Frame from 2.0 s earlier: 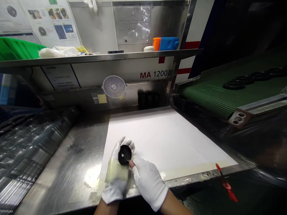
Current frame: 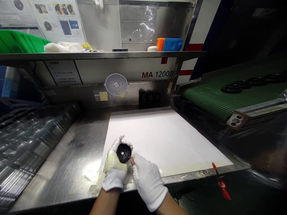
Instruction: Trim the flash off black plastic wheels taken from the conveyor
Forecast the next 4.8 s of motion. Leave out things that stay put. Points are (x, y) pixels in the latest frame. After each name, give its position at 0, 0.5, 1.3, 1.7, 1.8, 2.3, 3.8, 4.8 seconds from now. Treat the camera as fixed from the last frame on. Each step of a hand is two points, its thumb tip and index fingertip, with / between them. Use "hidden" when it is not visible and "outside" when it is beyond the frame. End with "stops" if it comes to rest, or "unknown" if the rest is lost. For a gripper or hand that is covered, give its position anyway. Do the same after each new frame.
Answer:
black plastic wheel: (124, 153) (126, 153) (124, 152) (124, 152) (123, 152) (109, 152) (139, 157) (129, 160)
white and black utility knife: (136, 163) (139, 160) (135, 164) (134, 165) (132, 166) (118, 167) (171, 166) (156, 180)
left hand: (124, 141)/(123, 135) (124, 138)/(126, 136) (123, 142)/(124, 134) (122, 141)/(121, 136) (121, 144)/(120, 136) (106, 138)/(108, 138) (133, 140)/(138, 139) (125, 144)/(126, 140)
right hand: (134, 160)/(132, 164) (137, 158)/(135, 162) (134, 161)/(131, 162) (133, 162)/(131, 167) (131, 162)/(129, 167) (118, 164)/(115, 169) (167, 164)/(162, 166) (142, 173)/(142, 170)

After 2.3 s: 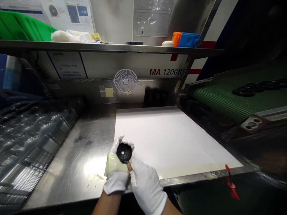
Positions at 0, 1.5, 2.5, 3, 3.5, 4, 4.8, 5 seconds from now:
black plastic wheel: (124, 153) (158, 159) (148, 162) (149, 165) (152, 167) stops
white and black utility knife: (133, 168) (192, 170) (185, 185) (189, 176) (191, 178) (187, 175) (185, 174) (184, 173)
left hand: (120, 137)/(122, 137) (150, 141)/(155, 140) (142, 145)/(142, 141) (144, 145)/(146, 145) (148, 147)/(148, 146) (149, 149)/(149, 148) stops
right hand: (133, 164)/(130, 170) (189, 168)/(180, 168) (171, 179)/(165, 173) (163, 163)/(157, 160) (162, 164)/(158, 164) (164, 164)/(161, 164) (161, 165)/(158, 163) (163, 164)/(158, 163)

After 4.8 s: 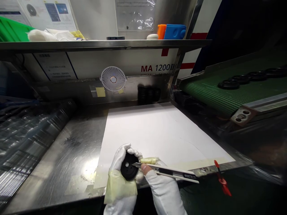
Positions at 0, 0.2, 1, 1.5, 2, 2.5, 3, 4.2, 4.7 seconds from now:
black plastic wheel: (229, 85) (229, 85) (229, 85) (229, 85) (229, 85) (229, 85) (229, 85) (229, 85) (220, 82)
white and black utility knife: (165, 171) (164, 170) (165, 171) (165, 171) (165, 158) (166, 170) (164, 168) (211, 146) (229, 77)
left hand: (125, 147)/(128, 147) (126, 148)/(127, 146) (127, 146)/(127, 146) (126, 147)/(126, 146) (134, 154)/(131, 147) (136, 162)/(132, 158) (134, 164)/(132, 158) unknown
right hand: (141, 163)/(140, 161) (142, 162)/(140, 161) (140, 162)/(140, 161) (142, 162)/(140, 162) (153, 152)/(146, 149) (140, 162)/(142, 165) (145, 160)/(142, 167) (189, 134)/(180, 128) (216, 80)/(222, 78)

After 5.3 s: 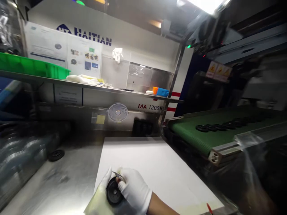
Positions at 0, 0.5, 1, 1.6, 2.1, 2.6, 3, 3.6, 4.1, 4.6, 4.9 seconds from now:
black plastic wheel: (115, 191) (128, 187) (115, 189) (116, 185) (118, 187) (118, 187) (118, 202) (102, 204) (92, 196) outside outside
white and black utility knife: (122, 178) (145, 193) (130, 203) (131, 196) (133, 197) (134, 198) outside outside (110, 214) outside outside
left hand: (114, 169)/(120, 169) (125, 168)/(127, 167) (116, 178)/(113, 169) (115, 168)/(115, 166) (116, 172)/(117, 165) (117, 173)/(120, 165) (113, 184)/(117, 170) (100, 184)/(108, 168) (93, 179)/(100, 164) (124, 190)/(123, 182) (132, 199)/(128, 185)
right hand: (121, 178)/(117, 180) (141, 192)/(139, 201) (125, 198)/(124, 206) (126, 192)/(125, 201) (129, 192)/(128, 201) (129, 194)/(128, 203) outside (116, 211)/outside (105, 207)/outside outside outside

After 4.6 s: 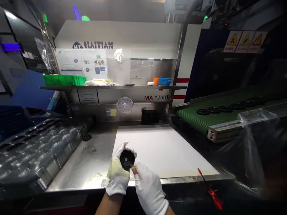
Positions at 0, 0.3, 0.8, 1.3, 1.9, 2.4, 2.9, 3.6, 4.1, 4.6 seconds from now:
black plastic wheel: (127, 159) (131, 161) (129, 147) (129, 148) (133, 144) (134, 145) (136, 151) (133, 150) (131, 148) (134, 149)
white and black utility knife: (138, 171) (141, 177) (138, 158) (143, 149) (159, 150) hidden hidden (158, 151) (151, 148) (143, 142)
left hand: (126, 145)/(126, 143) (130, 149)/(128, 143) (129, 137)/(129, 135) (129, 136)/(131, 135) (127, 133)/(132, 132) (137, 142)/(135, 136) (138, 150)/(138, 143) (135, 150)/(137, 144) (133, 147)/(134, 144) (136, 145)/(135, 143)
right hand: (137, 166)/(136, 172) (140, 172)/(138, 180) (137, 154)/(135, 160) (140, 146)/(140, 153) (156, 149)/(154, 147) unknown

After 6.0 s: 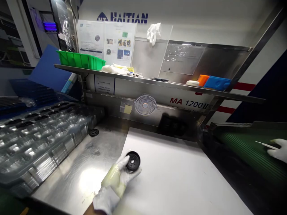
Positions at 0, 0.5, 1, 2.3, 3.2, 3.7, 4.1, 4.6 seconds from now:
black plastic wheel: (132, 161) (93, 150) (88, 139) stops
black plastic wheel: hidden hidden (147, 169) outside (137, 180) (137, 174) (137, 177) (136, 177)
white and black utility knife: hidden hidden (154, 164) outside (155, 199) (144, 198) (149, 197) (148, 198)
left hand: (127, 154)/(128, 148) (90, 155)/(94, 154) (137, 149)/(146, 151) (146, 201)/(147, 193) (140, 166)/(143, 158) (138, 162)/(137, 155) (140, 161)/(140, 160) (139, 162)/(139, 159)

